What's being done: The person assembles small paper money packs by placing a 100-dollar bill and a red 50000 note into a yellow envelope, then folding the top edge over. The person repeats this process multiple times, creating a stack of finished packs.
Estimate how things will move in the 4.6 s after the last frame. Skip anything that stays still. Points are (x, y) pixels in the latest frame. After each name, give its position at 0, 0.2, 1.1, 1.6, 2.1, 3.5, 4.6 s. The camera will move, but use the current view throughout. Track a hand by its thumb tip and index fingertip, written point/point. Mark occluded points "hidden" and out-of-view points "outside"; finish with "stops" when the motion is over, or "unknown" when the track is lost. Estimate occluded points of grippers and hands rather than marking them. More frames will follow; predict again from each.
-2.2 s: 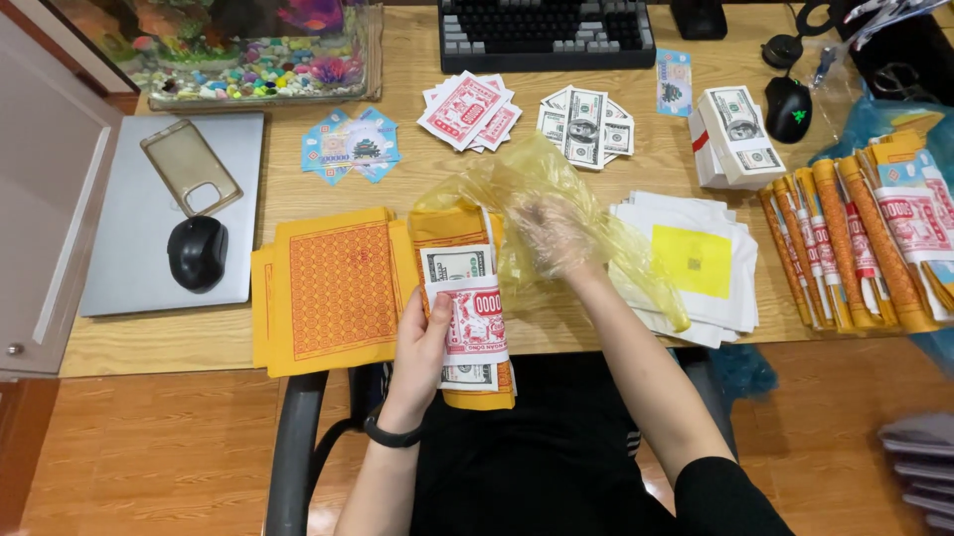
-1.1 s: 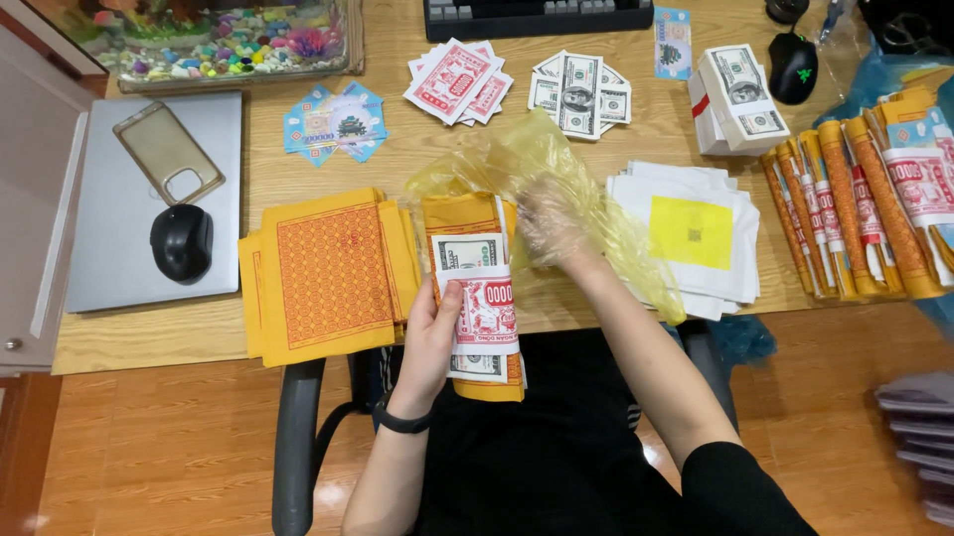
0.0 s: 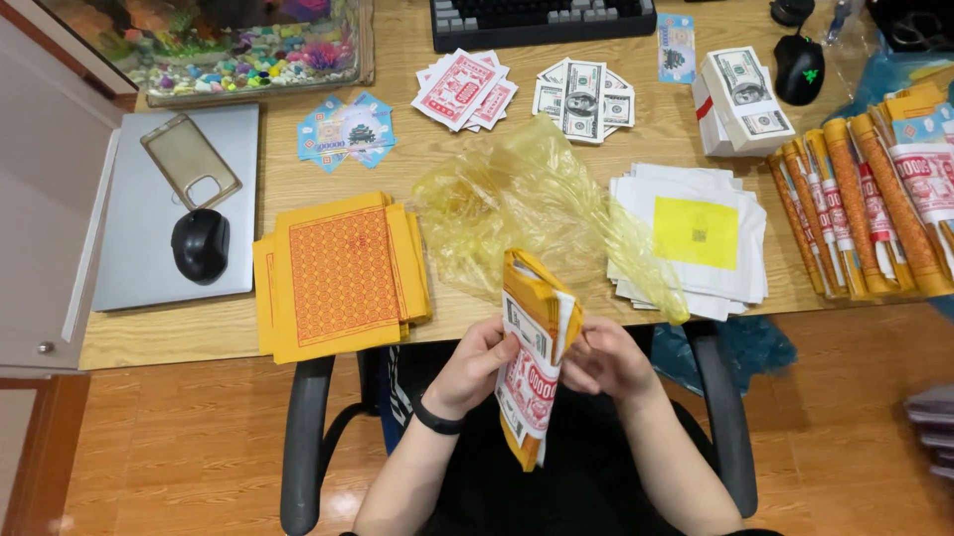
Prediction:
yellow paper pack with banknotes and red note: (534, 357) (542, 355) (533, 302) (536, 272) (491, 236) (552, 215) (563, 267)
left hand: (523, 331)/(538, 332) (525, 327)/(542, 326) (520, 296)/(515, 278) (540, 315)/(512, 282) (528, 280)/(516, 275) (507, 257)/(484, 222) (544, 239)/(544, 210)
right hand: (582, 332)/(586, 350) (580, 341)/(572, 350) (540, 306)/(543, 290) (549, 286)/(562, 285) (528, 267)/(529, 256) (573, 242)/(557, 275) (614, 229)/(638, 200)

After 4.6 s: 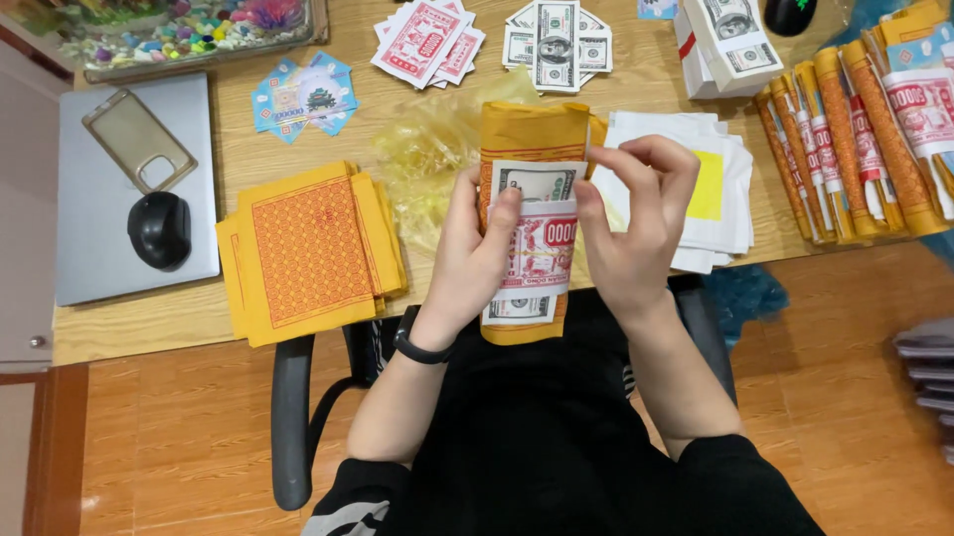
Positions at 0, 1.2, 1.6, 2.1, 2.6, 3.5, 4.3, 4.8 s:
yellow paper pack with banknotes and red note: (531, 223) (506, 220) (527, 221) (541, 210) (508, 244) (515, 258) (509, 255) (509, 252)
left hand: (509, 194)/(509, 162) (469, 182)/(443, 138) (474, 181)/(469, 173) (497, 197)/(467, 153) (475, 198)/(542, 181) (496, 198)/(566, 216) (463, 187)/(561, 208) (469, 185)/(559, 203)
right hand: (581, 177)/(607, 143) (520, 241)/(542, 181) (540, 218)/(560, 164) (542, 211)/(561, 163) (508, 289)/(528, 188) (546, 176)/(540, 171) (554, 180)/(558, 177) (537, 188)/(542, 165)

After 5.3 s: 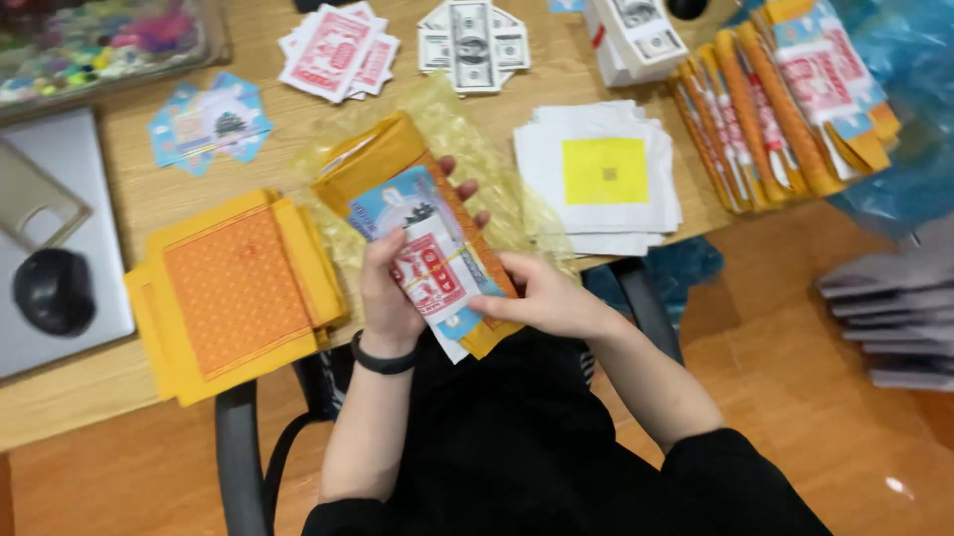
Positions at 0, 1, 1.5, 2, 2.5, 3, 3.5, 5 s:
yellow paper pack with banknotes and red note: (422, 238) (933, 32) (834, 39) (834, 39) (834, 39) (834, 39) hidden hidden
yellow plastic bag: (470, 164) (470, 164) (470, 164) (470, 164) (398, 172) (418, 165) (420, 170) (426, 166)
left hand: (406, 228)/(434, 162) (342, 277)/(349, 265) (349, 270)/(361, 256) (414, 249)/(408, 213) (401, 217)/(364, 176) (410, 246)/(400, 235) (441, 268)/(440, 264) (443, 272)/(442, 269)
right hand: (476, 305)/(466, 279) (940, 74)/outside unknown

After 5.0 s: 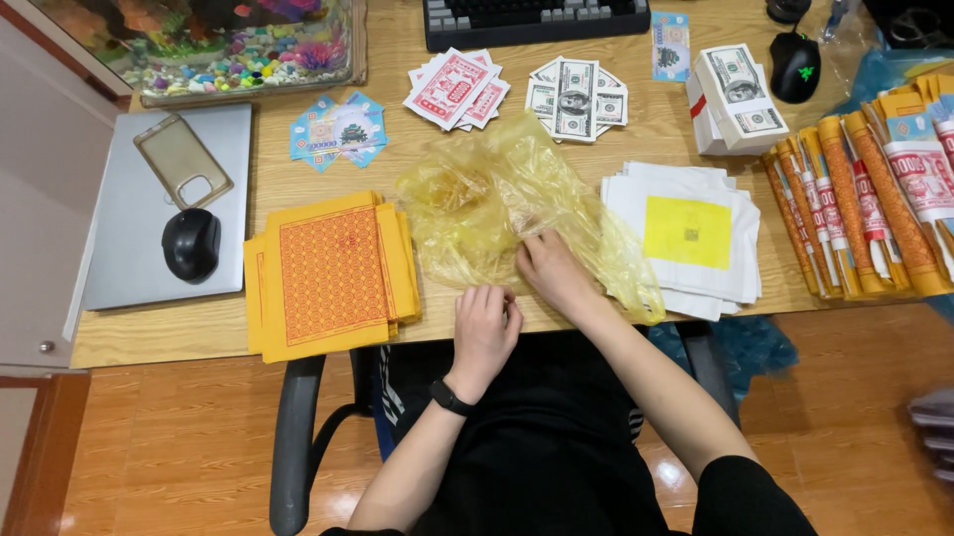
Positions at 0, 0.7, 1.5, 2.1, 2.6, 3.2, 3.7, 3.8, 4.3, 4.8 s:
white paper with yellow square: (687, 232) (687, 232) (687, 232) (680, 243) (713, 235) (683, 194) (351, 283) (355, 277) (346, 276) (365, 331)
yellow paper with red pattern: (332, 272) (332, 272) (332, 272) (332, 272) (320, 275) (345, 267) (376, 346) (379, 344) (373, 348) (356, 304)
left hand: (510, 307)/(511, 304) (510, 305)/(511, 301) (511, 306)/(511, 303) (382, 265)/(354, 246) (354, 266)/(342, 235) (295, 291)/(284, 264) (309, 282)/(315, 266) (307, 281)/(312, 268) (305, 275)/(307, 269) (334, 334)/(348, 311)
right hand: (518, 254)/(518, 239) (620, 243)/(602, 230) (662, 218)/(672, 180) (666, 206)/(677, 200) (719, 197)/(719, 194) (711, 100)/(720, 88) (391, 247)/(405, 217) (397, 240)/(408, 210) (384, 235)/(387, 206) (412, 286)/(399, 189)

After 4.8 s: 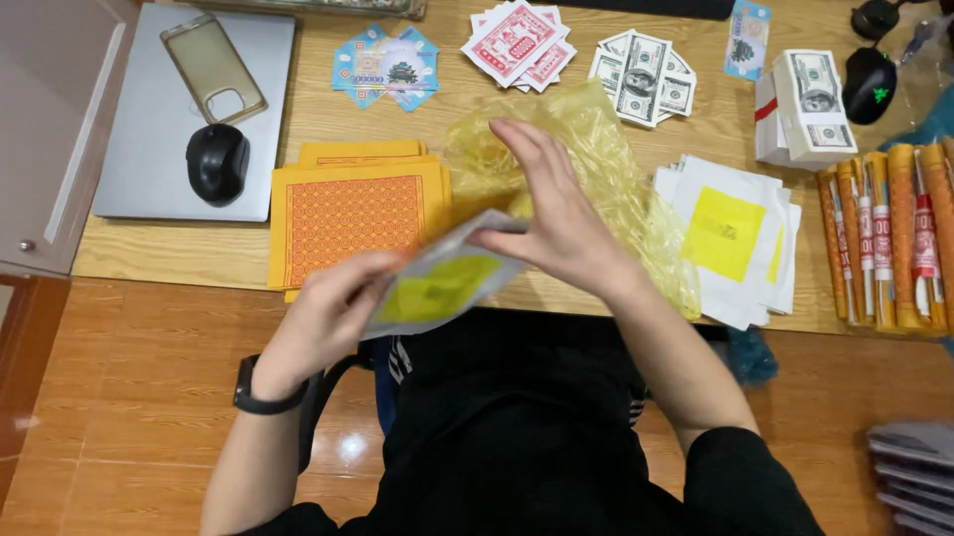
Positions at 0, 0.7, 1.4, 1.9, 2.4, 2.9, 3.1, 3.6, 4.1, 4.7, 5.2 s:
white paper with yellow square: (440, 283) (532, 315) (556, 327) (571, 335) (598, 387) (594, 363) (593, 353) (590, 331) (571, 301) (548, 276) (537, 247)
yellow paper with red pattern: (432, 253) (542, 253) (622, 390) (548, 318) (571, 323) (589, 327) (587, 313) (555, 301) (537, 290) (514, 266) (498, 241)
100-dollar bill: (641, 77) (641, 77) (641, 77) (641, 77) (641, 77) (641, 77) (641, 77) (641, 77) (641, 77) (642, 53) (650, 45)
left hand: (386, 281)/(406, 260) (474, 325)/(482, 290) (511, 368)/(552, 332) (557, 283)/(558, 271) (579, 286)/(583, 274) (602, 322)/(594, 312) (595, 301)/(590, 296) (557, 275)/(559, 281) (526, 256)/(544, 257) (498, 244)/(503, 249) (480, 224)/(490, 213)
right hand: (474, 244)/(487, 137) (616, 299)/(599, 271) (660, 324)/(636, 335) (678, 229)/(668, 202) (591, 281)/(616, 227) (600, 260)/(602, 248) (622, 240)/(639, 211) (664, 213)/(653, 191) (644, 93)/(636, 99) (612, 70)/(653, 52) (666, 46)/(667, 52)

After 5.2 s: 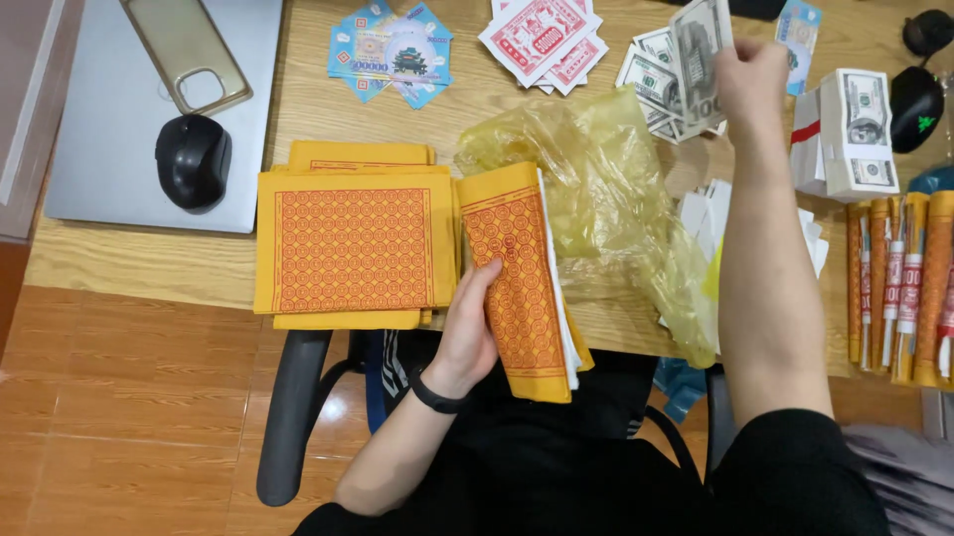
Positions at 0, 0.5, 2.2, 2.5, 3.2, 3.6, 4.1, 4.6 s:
white paper with yellow square: (558, 290) hidden (356, 221) (358, 220) (363, 261) (382, 257) (347, 243) hidden
yellow paper with red pattern: (516, 283) (461, 189) (312, 225) (310, 219) (339, 265) (357, 253) (326, 241) (335, 174)
100-dollar bill: (701, 63) (473, 212) (297, 229) (301, 233) (290, 252) (338, 256) (295, 214) (354, 187)
blue banknote: (394, 54) (394, 54) hidden (403, 51) (365, 253) (364, 211) (391, 269) hidden
left hand: (497, 263)/(508, 246) (467, 219)/(444, 196) (295, 235)/(293, 212) (303, 237)/(293, 211) (344, 262)/(347, 218) (354, 260)/(351, 231) (326, 249)/(329, 229) (344, 197)/(303, 165)
right hand: (717, 63)/(718, 72) (491, 268)/(473, 220) unknown

